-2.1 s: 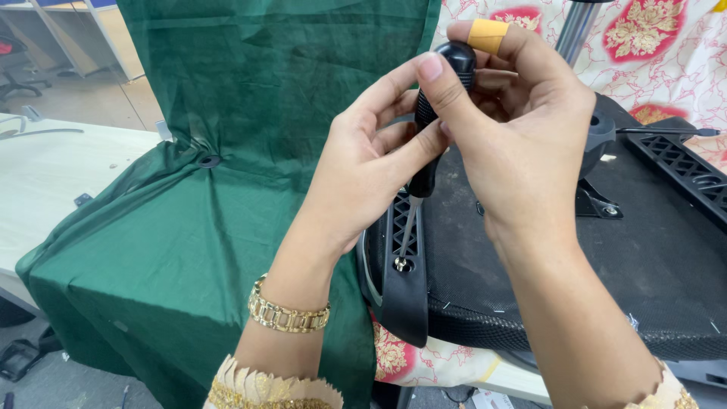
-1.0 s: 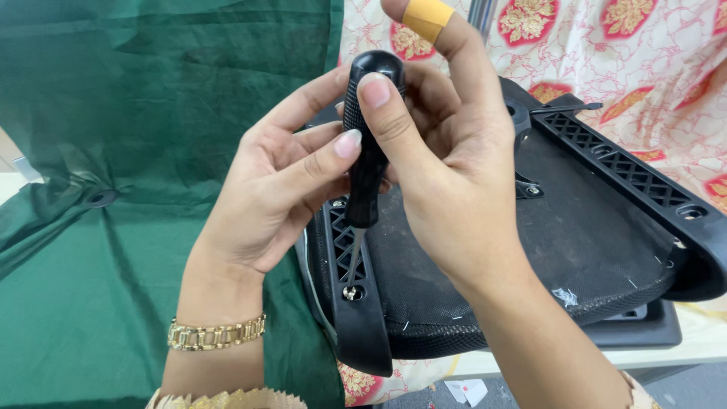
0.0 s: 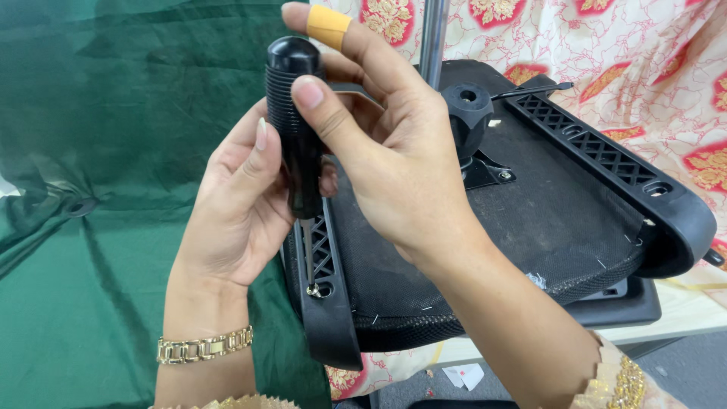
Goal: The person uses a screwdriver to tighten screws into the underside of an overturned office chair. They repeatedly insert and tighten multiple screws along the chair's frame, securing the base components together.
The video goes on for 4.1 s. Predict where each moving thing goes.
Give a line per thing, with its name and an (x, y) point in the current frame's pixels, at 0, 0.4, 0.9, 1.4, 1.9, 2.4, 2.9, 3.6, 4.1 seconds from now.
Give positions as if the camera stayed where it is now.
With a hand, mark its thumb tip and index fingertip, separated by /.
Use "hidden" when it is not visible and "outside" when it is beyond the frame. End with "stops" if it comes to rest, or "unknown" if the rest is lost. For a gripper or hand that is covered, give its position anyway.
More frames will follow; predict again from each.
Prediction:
black-handled screwdriver: (302, 165) (293, 168) (269, 174) (261, 188) (269, 191) (258, 196) (263, 201) (284, 200) (285, 197)
long metal screw: (314, 291) (306, 293) (300, 300) (289, 318) (292, 330) (290, 334) (289, 339) (295, 341) (298, 340)
left hand: (263, 126)/(307, 91) (273, 146)/(306, 97) (282, 178)/(288, 107) (286, 196)/(278, 115) (292, 197)/(296, 142) (295, 200)/(297, 162) (270, 164)/(286, 122) (247, 143)/(274, 80) (256, 131)/(282, 64)
right hand: (303, 90)/(303, 14) (269, 114)/(282, 38) (228, 87)/(223, 5) (240, 107)/(220, 58) (247, 106)/(230, 59) (208, 113)/(195, 41) (227, 118)/(223, 53) (243, 86)/(244, 47) (251, 73)/(244, 40)

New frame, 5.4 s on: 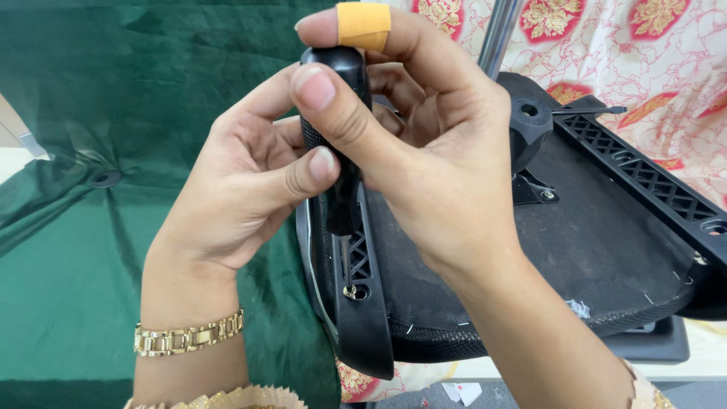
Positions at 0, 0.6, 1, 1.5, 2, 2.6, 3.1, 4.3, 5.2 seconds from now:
black-handled screwdriver: (341, 182) (334, 186) (327, 192) (325, 183) (321, 188) (320, 186) (341, 185) (724, 215) (659, 204)
long metal screw: (350, 292) (342, 297) (299, 331) hidden hidden (279, 391) (351, 305) (529, 265) (543, 289)
left hand: (340, 156)/(344, 55) (325, 164)/(339, 72) (333, 175)/(331, 67) (339, 192)/(337, 79) (338, 192)/(334, 94) (339, 208)/(342, 125) (357, 313)/(345, 289) (510, 259)/(509, 241) (525, 295)/(509, 264)
right hand: (336, 73)/(314, 41) (338, 83)/(312, 54) (295, 97)/(297, 50) (284, 94)/(285, 60) (267, 106)/(276, 45) (277, 102)/(279, 56) (308, 99)/(327, 28) outside (700, 119)/(700, 117)

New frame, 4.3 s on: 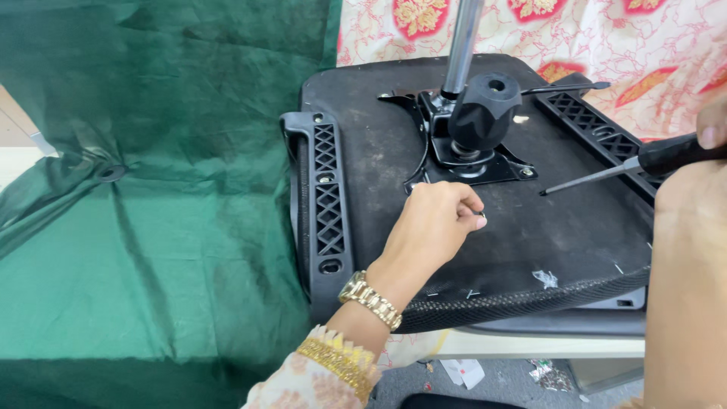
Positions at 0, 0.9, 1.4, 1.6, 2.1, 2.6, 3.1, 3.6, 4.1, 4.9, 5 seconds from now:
black-handled screwdriver: (653, 159) (598, 151) (654, 157) (643, 138) (377, 64) (341, 82) (322, 82) (325, 81) (352, 79) (383, 157) (388, 131)
long metal screw: (482, 215) (493, 235) (425, 176) (403, 157) (404, 203) stops
left hand: (476, 218)/(476, 202) (487, 249)/(474, 222) (398, 151)/(401, 148) (391, 158)/(395, 152) (307, 157)/(332, 136) (310, 172)/(326, 157) (338, 196)/(314, 147) (341, 181)/(320, 199) (342, 182)/(332, 198) (320, 129)/(302, 106) (333, 124)/(326, 114)
right hand: outside/(710, 69) (625, 69)/(627, 68) (707, 80)/(721, 74) (689, 43)/(713, 34) outside (314, 12)/outside outside outside outside/(343, 4) (374, 174)/(350, 149) (378, 196)/(354, 169)

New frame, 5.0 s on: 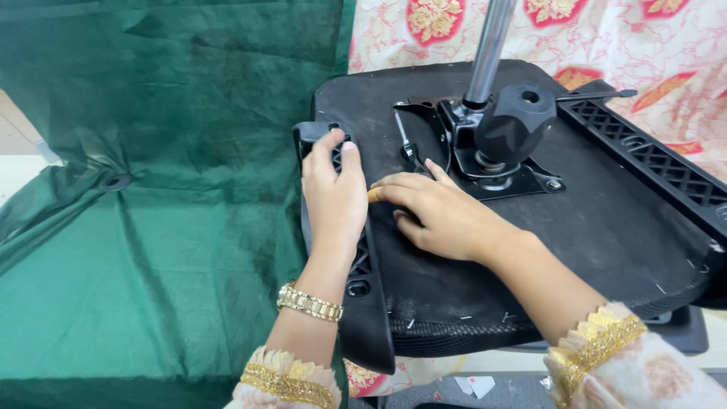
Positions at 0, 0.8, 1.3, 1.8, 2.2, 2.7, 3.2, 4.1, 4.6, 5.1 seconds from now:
black-handled screwdriver: hidden hidden (398, 175) (398, 175) (392, 248) (358, 236) (423, 142) (378, 49) (340, 54) (328, 54)
left hand: (349, 145)/(340, 132) (511, 135)/(487, 90) (435, 209)/(434, 196) (401, 275)/(404, 252) (403, 304)/(405, 297) (365, 243)/(348, 238) (404, 175)/(421, 164) (370, 126)/(367, 121) (345, 173)/(341, 161) (347, 175)/(343, 168)
right hand: (399, 223)/(372, 194) (469, 103)/(473, 85) (430, 213)/(431, 197) (419, 249)/(412, 230) (403, 269)/(413, 255) (374, 250)/(384, 233) (397, 132)/(435, 123) (351, 12)/outside (285, 26)/outside (273, 15)/outside

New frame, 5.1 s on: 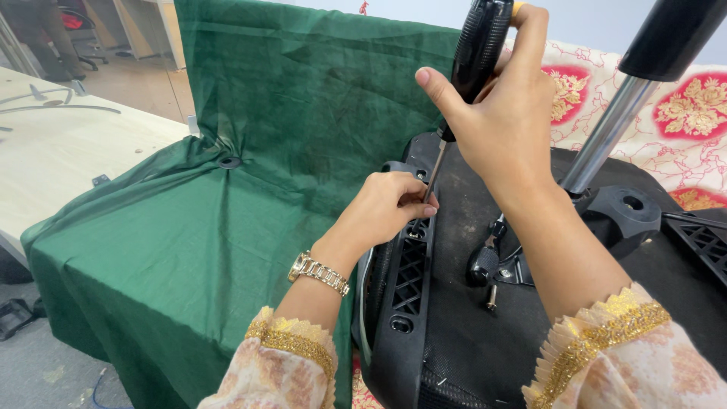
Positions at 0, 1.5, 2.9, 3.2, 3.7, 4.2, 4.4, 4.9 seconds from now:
black-handled screwdriver: (457, 108) (441, 100) (458, 100) (458, 102) (473, 104) (455, 103) (457, 105) (521, 74)
left hand: (433, 213)/(431, 205) (429, 212)/(422, 205) (433, 222)/(417, 214) (432, 222)/(416, 214) (434, 224)/(419, 214) (433, 226)/(416, 216) (432, 223)/(414, 216) (432, 167)/(443, 147)
right hand: (425, 70)/(503, 22) outside (534, 1)/(497, 6) outside outside (474, 12)/outside (462, 40)/outside (528, 65)/(578, 4)

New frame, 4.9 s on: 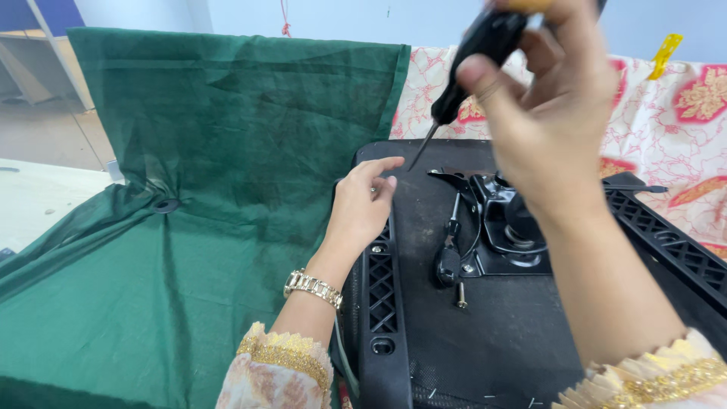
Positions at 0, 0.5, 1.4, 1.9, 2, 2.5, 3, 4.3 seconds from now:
black-handled screwdriver: (451, 241) (456, 233) (463, 221) (490, 149) (477, 150) (419, 168) (407, 159) (400, 158)
black-handled screwdriver: (460, 89) (411, 235) (425, 241) stops
left hand: (392, 179)/(399, 159) (366, 211)/(374, 201) (373, 231)/(371, 260) (371, 232)/(370, 255) (370, 232)/(353, 233) (386, 231)/(385, 223) (384, 229)/(385, 221) (381, 185)/(388, 178)
right hand: (465, 80)/(498, 26) (409, 267)/(388, 252) (446, 234)/(452, 223) (479, 137)/(518, 124) (484, 123)/(529, 103) (411, 138)/(463, 99) (393, 129)/(432, 82) (414, 94)/(410, 68)

